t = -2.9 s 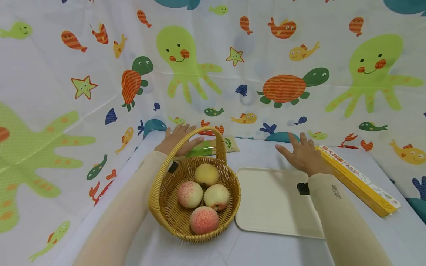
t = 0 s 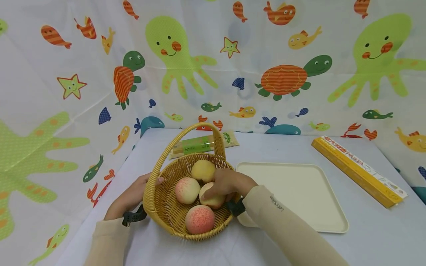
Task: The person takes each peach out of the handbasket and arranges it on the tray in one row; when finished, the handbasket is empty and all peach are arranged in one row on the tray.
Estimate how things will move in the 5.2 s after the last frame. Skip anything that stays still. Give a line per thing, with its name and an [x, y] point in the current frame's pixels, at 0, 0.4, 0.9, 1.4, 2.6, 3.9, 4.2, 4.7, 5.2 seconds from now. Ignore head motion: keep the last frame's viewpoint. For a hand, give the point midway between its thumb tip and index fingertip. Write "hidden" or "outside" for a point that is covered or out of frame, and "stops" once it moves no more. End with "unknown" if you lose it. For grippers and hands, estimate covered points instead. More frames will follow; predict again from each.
cream peach with pink speckles: [211, 195] [212, 193] [220, 185] [236, 175] [250, 178] [248, 183] stops
right hand: [205, 196] [205, 193] [210, 184] [227, 174] [243, 177] [242, 181] stops

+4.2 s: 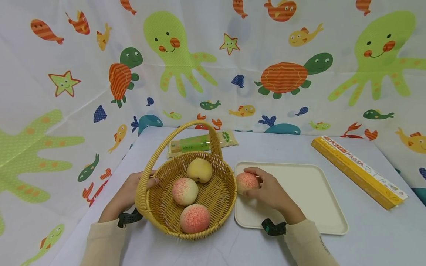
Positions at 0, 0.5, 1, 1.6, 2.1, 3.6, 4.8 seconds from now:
right hand: [241, 182] [241, 182] [242, 183] [241, 184] [241, 184] [240, 180] [183, 219]

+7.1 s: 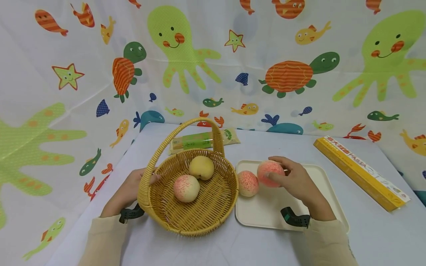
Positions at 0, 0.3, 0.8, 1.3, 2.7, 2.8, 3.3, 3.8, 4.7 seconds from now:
mostly pink speckled peach: [270, 174] [271, 176] [270, 179] [270, 181] [271, 183] [271, 183] [271, 183] [272, 187] [272, 187]
right hand: [265, 166] [266, 169] [265, 172] [265, 174] [265, 180] [265, 180] [264, 172] [215, 170] [172, 190]

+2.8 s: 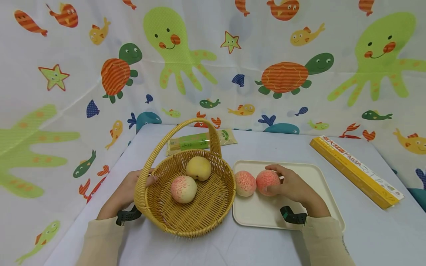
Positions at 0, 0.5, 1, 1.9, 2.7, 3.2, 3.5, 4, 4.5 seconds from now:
cream peach with pink speckles: [184, 189] [184, 189] [184, 189] [182, 191] [193, 191] [228, 181] [252, 177] [285, 178] [296, 182]
right hand: [262, 180] [261, 172] [212, 171] [169, 191] [181, 192] [220, 181] [247, 175] [281, 173] [291, 178]

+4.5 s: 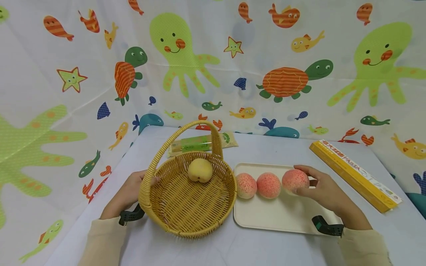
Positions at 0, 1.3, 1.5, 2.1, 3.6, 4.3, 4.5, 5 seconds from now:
right hand: [290, 178] [287, 182] [286, 182] [287, 182] [235, 154] [186, 164] [188, 167] [184, 173]

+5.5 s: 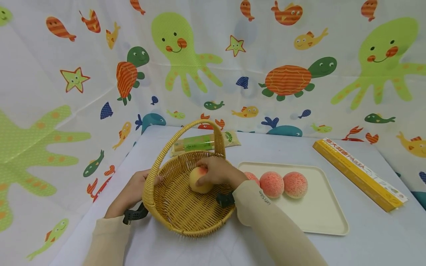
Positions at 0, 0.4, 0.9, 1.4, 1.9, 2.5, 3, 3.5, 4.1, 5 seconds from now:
yellow peach with red blush: [201, 180] [201, 183] [200, 185] [206, 177] [232, 171] [266, 171] [294, 171] [309, 171] [318, 171] [319, 179]
right hand: [191, 176] [193, 179] [191, 183] [197, 176] [225, 168] [259, 166] [287, 165] [302, 164] [313, 165] [313, 175]

